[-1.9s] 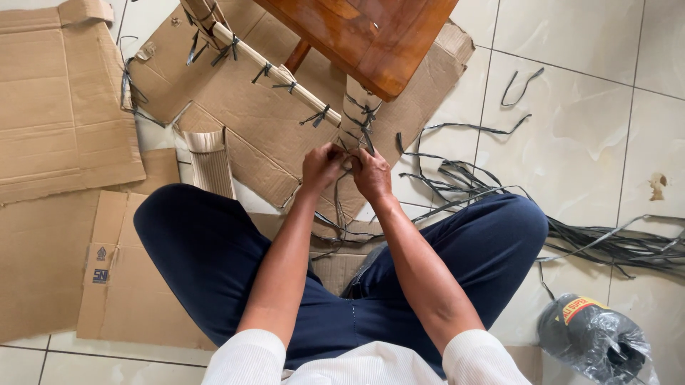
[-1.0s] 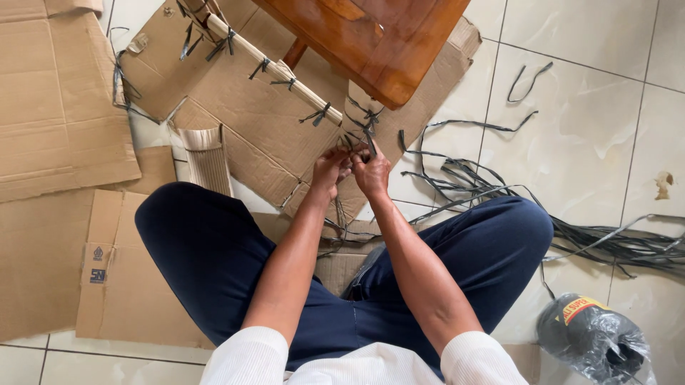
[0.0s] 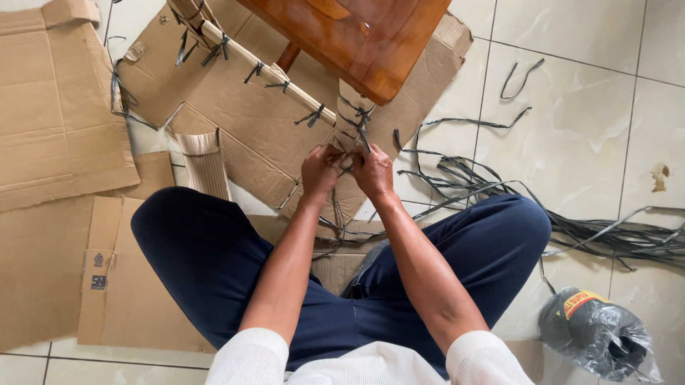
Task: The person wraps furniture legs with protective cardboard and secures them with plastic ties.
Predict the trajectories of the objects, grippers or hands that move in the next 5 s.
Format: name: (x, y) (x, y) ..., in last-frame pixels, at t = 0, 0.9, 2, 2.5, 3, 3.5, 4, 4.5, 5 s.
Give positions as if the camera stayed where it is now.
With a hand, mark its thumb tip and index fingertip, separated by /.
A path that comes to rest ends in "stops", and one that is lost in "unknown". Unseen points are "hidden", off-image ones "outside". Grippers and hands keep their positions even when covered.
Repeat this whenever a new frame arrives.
long black plastic tie strip: (336, 190) (340, 181) (347, 174) (347, 173) (345, 175) (340, 182) (336, 188) stops
right hand: (354, 153)/(355, 151) (365, 151)/(369, 138) (369, 151)/(371, 145) (364, 156)/(366, 151) (356, 152)/(353, 149) (354, 156)/(350, 149) (350, 155)/(354, 149) (348, 157)/(351, 151) (354, 152)/(356, 153)

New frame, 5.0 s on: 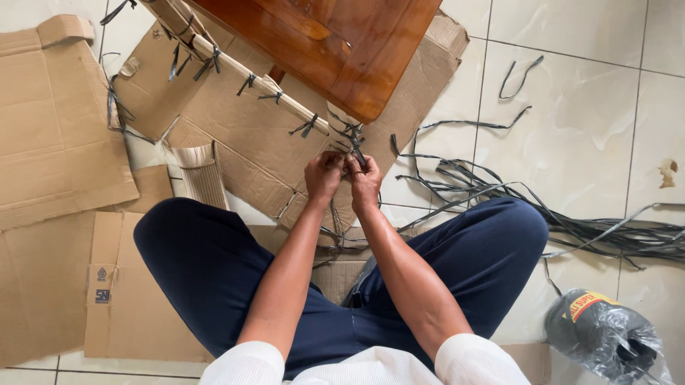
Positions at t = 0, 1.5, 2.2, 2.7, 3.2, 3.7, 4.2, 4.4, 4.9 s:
left hand: (341, 156)/(342, 155) (338, 153)/(342, 154) (341, 154)/(339, 150) (337, 152)/(336, 147) (334, 150)/(333, 147) (330, 150)/(329, 146) (345, 155)/(346, 155) (344, 153)/(344, 153) (343, 149)/(344, 150)

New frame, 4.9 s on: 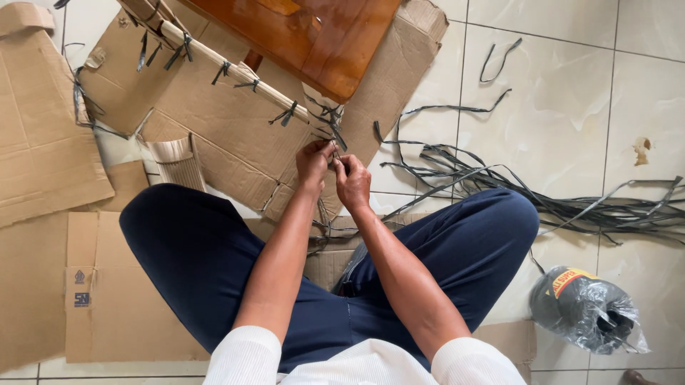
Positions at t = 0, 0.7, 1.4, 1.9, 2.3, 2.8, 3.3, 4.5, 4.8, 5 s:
long black plastic tie strip: (326, 187) (337, 163) (357, 167) (340, 176) (348, 166) (362, 169) (353, 170) (346, 182) (338, 184) (330, 186)
small dark cutter blade: (340, 155) hidden hidden hidden hidden hidden (366, 117) (348, 151) (342, 161) (333, 173)
left hand: (332, 143)/(333, 144) (318, 167)/(314, 163) (329, 186)/(322, 171) (327, 145)/(322, 138) (314, 150)/(310, 147) (298, 143)/(296, 139) (324, 147)/(301, 126) (302, 158)/(301, 154) (311, 171)/(309, 172) (318, 173)/(317, 176)
right hand: (337, 159)/(340, 162) (354, 167)/(355, 166) (370, 163)/(370, 162) (347, 159)/(338, 155) (348, 163)/(348, 172) (417, 140)/(411, 142) (370, 124)/(366, 125) (350, 147)/(353, 145) (340, 164)/(341, 162) (331, 179)/(333, 176)

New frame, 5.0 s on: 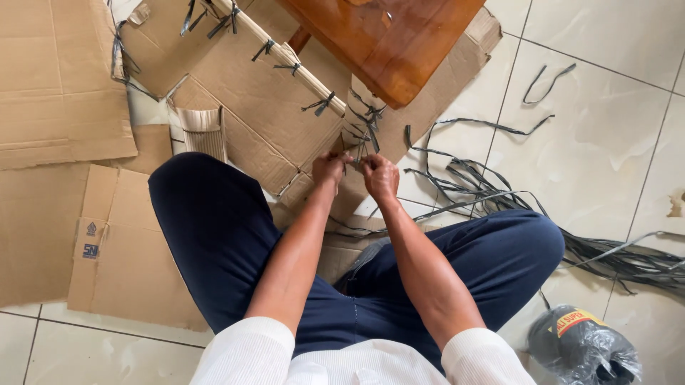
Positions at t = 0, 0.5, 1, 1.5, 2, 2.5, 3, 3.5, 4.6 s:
long black plastic tie strip: (358, 168) (355, 173) (356, 170) (356, 167) (354, 164) (355, 166) (355, 166) (356, 170) (366, 179)
small dark cutter blade: (366, 155) (368, 159) (381, 148) (384, 151) (383, 151) stops
left hand: (348, 153)/(346, 156) (352, 160)/(352, 159) (356, 163)/(352, 171) (350, 165)/(345, 165) (353, 154)/(350, 154) (346, 149)/(352, 156) (353, 160)/(354, 154) (350, 162)/(349, 158) (341, 144)/(341, 148)
right hand: (363, 160)/(365, 158) (348, 170)/(350, 169) (358, 154)/(362, 150) (356, 156)/(359, 152) (356, 159)/(357, 155) (359, 159)/(361, 157) (359, 157)/(361, 154) (364, 159)/(361, 157) (373, 156)/(380, 151)

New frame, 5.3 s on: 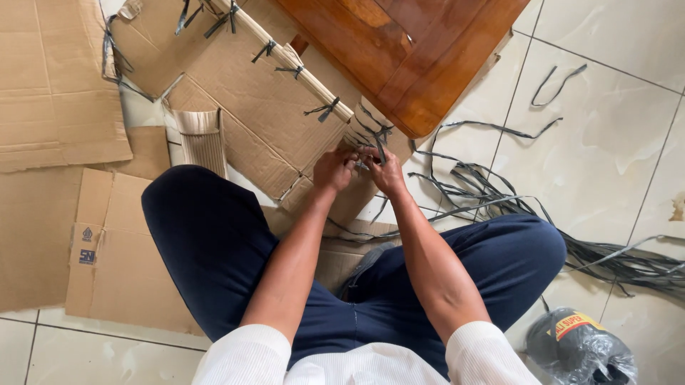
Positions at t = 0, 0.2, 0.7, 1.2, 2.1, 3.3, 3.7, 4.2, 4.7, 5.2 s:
long black plastic tie strip: (362, 167) (361, 168) (357, 163) (359, 163) (358, 161) (359, 165) (356, 166) (359, 169) (358, 208) (350, 225)
small dark cutter blade: (380, 151) (381, 152) (378, 153) (378, 152) (379, 150) (374, 151) (372, 155) (367, 162) hidden hidden
left hand: (356, 158)/(355, 153) (358, 155)/(355, 150) (354, 146)/(352, 146) (356, 146)/(355, 144) (354, 146)/(357, 147) (356, 150)/(356, 153) (356, 149)/(356, 146) (354, 151)/(349, 143) (339, 144)/(337, 143) (340, 150)/(341, 147)
right hand: (364, 157)/(361, 149) (364, 157)/(361, 150) (361, 155)/(362, 151) (365, 150)/(365, 148) (360, 152)/(359, 148) (363, 157)/(364, 158) (360, 163)/(360, 163) (357, 179)/(360, 174) (372, 188)/(371, 187) (360, 242)/(366, 230)

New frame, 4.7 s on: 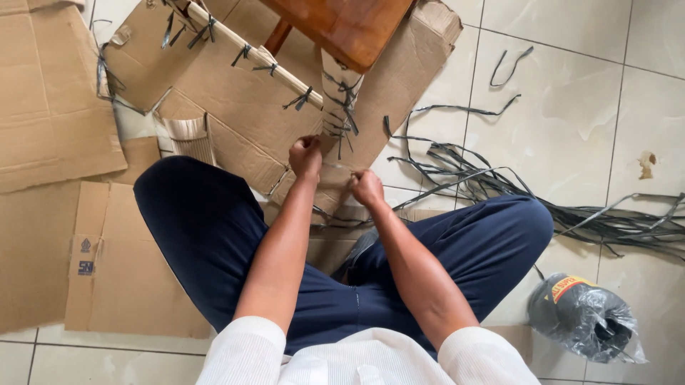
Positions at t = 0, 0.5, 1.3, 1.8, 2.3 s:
long black plastic tie strip: (342, 198) (337, 215) (428, 214) (457, 193) (452, 185)
left hand: (317, 137)/(316, 137) (318, 143)/(319, 140) (340, 149)/(340, 151) (297, 117)/(274, 111) (357, 50)/(277, 24)
right hand: (353, 177)/(353, 177) (348, 229)/(352, 218) (378, 203)/(378, 201) (470, 195)/(471, 193) (462, 179)/(467, 165)

